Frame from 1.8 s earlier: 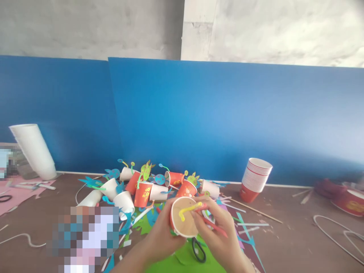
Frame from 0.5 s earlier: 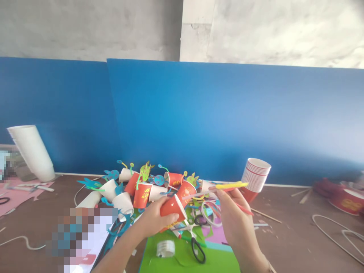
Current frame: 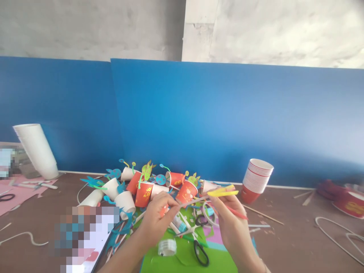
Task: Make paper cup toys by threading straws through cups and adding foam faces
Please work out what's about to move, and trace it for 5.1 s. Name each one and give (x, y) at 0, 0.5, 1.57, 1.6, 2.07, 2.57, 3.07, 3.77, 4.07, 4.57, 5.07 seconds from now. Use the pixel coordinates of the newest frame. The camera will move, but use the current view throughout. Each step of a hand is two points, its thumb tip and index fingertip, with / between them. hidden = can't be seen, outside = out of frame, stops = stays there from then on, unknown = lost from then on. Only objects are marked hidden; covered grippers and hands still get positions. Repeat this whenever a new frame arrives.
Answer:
red paper cup: (164, 211) (164, 211) (159, 208) (159, 208) (160, 212) (159, 213) hidden hidden hidden hidden (162, 202)
yellow and red straw bundle: (216, 196) (212, 193) (193, 202) (191, 202) (163, 179) (160, 181) (172, 193) (172, 192) (170, 191) (171, 192) (184, 203)
black-handled scissors: (197, 237) (197, 237) (197, 237) (197, 237) (198, 242) (195, 240) (191, 239) (190, 239) (189, 234) (194, 243) (200, 252)
left hand: (178, 206)/(178, 212) (177, 206)/(178, 212) (185, 221)/(187, 219) (186, 220)/(186, 221) (172, 192)/(170, 199) (169, 195)/(168, 195) (177, 209)/(176, 209) (177, 209)/(176, 209) (177, 207)/(175, 208) (175, 205)/(175, 207) (177, 217)/(178, 221)
right hand: (211, 194)/(210, 191) (210, 192)/(208, 187) (191, 204)/(189, 201) (189, 206)/(187, 202) (210, 243)/(192, 224) unknown

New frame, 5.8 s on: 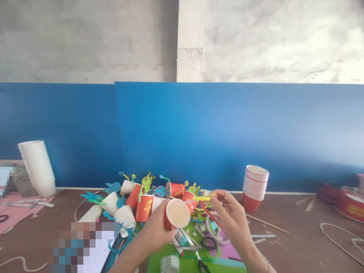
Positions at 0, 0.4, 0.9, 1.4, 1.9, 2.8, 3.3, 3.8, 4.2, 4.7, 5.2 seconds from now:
red paper cup: (176, 215) (178, 218) (182, 222) (183, 227) (185, 221) (189, 232) (191, 235) (193, 242) (195, 249) (194, 246) (183, 220)
yellow and red straw bundle: (205, 201) (194, 216) (189, 220) (188, 225) (195, 214) (191, 218) (190, 221) (193, 222) (196, 224) (196, 224) (193, 215)
left hand: (172, 229)/(175, 204) (176, 232)/(181, 205) (177, 239)/(185, 212) (178, 246)/(187, 217) (186, 243)/(180, 206) (191, 254)/(189, 217) (190, 257)/(190, 224) unknown
right hand: (211, 196)/(208, 197) (199, 215)/(197, 217) (196, 218)/(195, 221) (195, 221)/(192, 224) (197, 212)/(194, 214) (205, 233)/(197, 237) (199, 228)/(196, 234) (194, 222)/(195, 232) (200, 213)/(198, 226) (206, 210)/(202, 213) (197, 218)/(196, 216)

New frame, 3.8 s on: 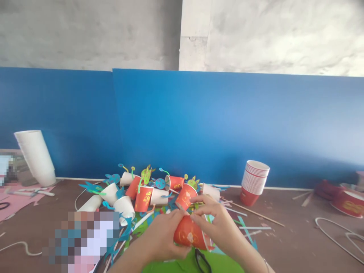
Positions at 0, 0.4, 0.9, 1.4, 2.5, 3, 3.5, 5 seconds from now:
red paper cup: (191, 233) (193, 239) (192, 236) (182, 212) (182, 210) (183, 212) (187, 219) (185, 219)
right hand: (193, 213)/(193, 224) (200, 206)/(197, 218) (205, 202)/(201, 206) (196, 210)/(195, 208) (201, 213)/(202, 213) (196, 201)/(196, 196) (190, 202)/(193, 205) (193, 215)/(191, 220)

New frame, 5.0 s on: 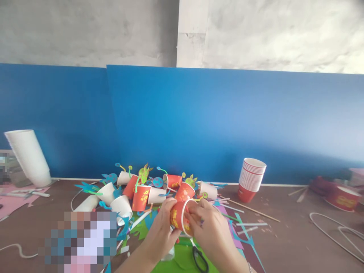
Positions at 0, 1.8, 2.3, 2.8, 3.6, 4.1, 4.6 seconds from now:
red paper cup: (183, 217) (178, 213) (177, 212) (183, 228) (187, 238) (180, 217) (179, 216)
yellow and red straw bundle: hidden (178, 208) (179, 207) (183, 219) (192, 204) (187, 209) (184, 207)
left hand: (175, 223)/(178, 203) (190, 229)/(187, 207) (184, 234)/(185, 225) (184, 255)/(189, 215) (184, 256)/(189, 223) (185, 247)/(186, 205) (187, 242)/(186, 204)
right hand: (190, 213)/(188, 218) (193, 194)/(188, 201) (201, 187)/(196, 189) (191, 215)/(194, 225) (192, 199)/(190, 207) (193, 210)/(193, 216) (190, 211)/(188, 209)

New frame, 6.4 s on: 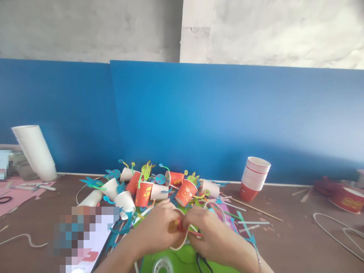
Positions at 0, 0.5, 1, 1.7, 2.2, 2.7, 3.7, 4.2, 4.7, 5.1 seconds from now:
red paper cup: (179, 230) (178, 234) (177, 229) (175, 219) (177, 224) (185, 201) (194, 197) (185, 204) (179, 213) (177, 213)
yellow and red straw bundle: (179, 224) (179, 228) (177, 223) (174, 212) (171, 210) (184, 188) (192, 183) (177, 192) (172, 201) (171, 196)
left hand: (180, 231)/(179, 237) (179, 234)/(178, 239) (178, 230)/(175, 236) (180, 220)/(181, 225) (180, 218)/(184, 224) (145, 175)/(148, 170) (170, 194)/(172, 189) (173, 190)/(177, 188) (175, 192)/(179, 191) (173, 189)/(175, 193)
right hand: (196, 237)/(185, 237) (192, 242)/(182, 244) (194, 240)/(182, 239) (193, 219)/(185, 203) (186, 204)/(189, 221) (202, 186)/(200, 194) (183, 205)/(188, 189) (180, 220)/(182, 193) (174, 236)/(174, 198) (185, 202)/(179, 194)

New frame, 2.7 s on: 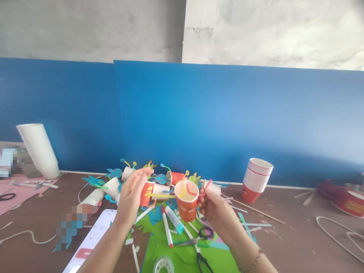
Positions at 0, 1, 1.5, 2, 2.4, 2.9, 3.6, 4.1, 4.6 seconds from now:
red paper cup: (187, 201) (195, 198) (186, 205) (181, 213) (178, 213) (177, 227) (180, 242) (182, 240) (186, 221)
yellow and red straw bundle: (186, 189) (193, 183) (179, 193) (174, 201) (173, 196) (176, 207) (183, 220) (185, 223) (189, 211)
left hand: (147, 174)/(150, 170) (172, 194)/(173, 189) (175, 190)/(178, 188) (176, 192)/(181, 191) (175, 189)/(176, 193) (180, 197)/(181, 201) (188, 210)/(188, 220) (190, 219)/(190, 225) (175, 193)/(178, 207)
right hand: (203, 187)/(201, 195) (184, 205)/(190, 189) (181, 220)/(183, 193) (176, 236)/(176, 198) (187, 203)/(181, 195) (194, 204)/(190, 203) (186, 212)/(187, 221) (184, 214)/(185, 224) (194, 199)/(195, 208)

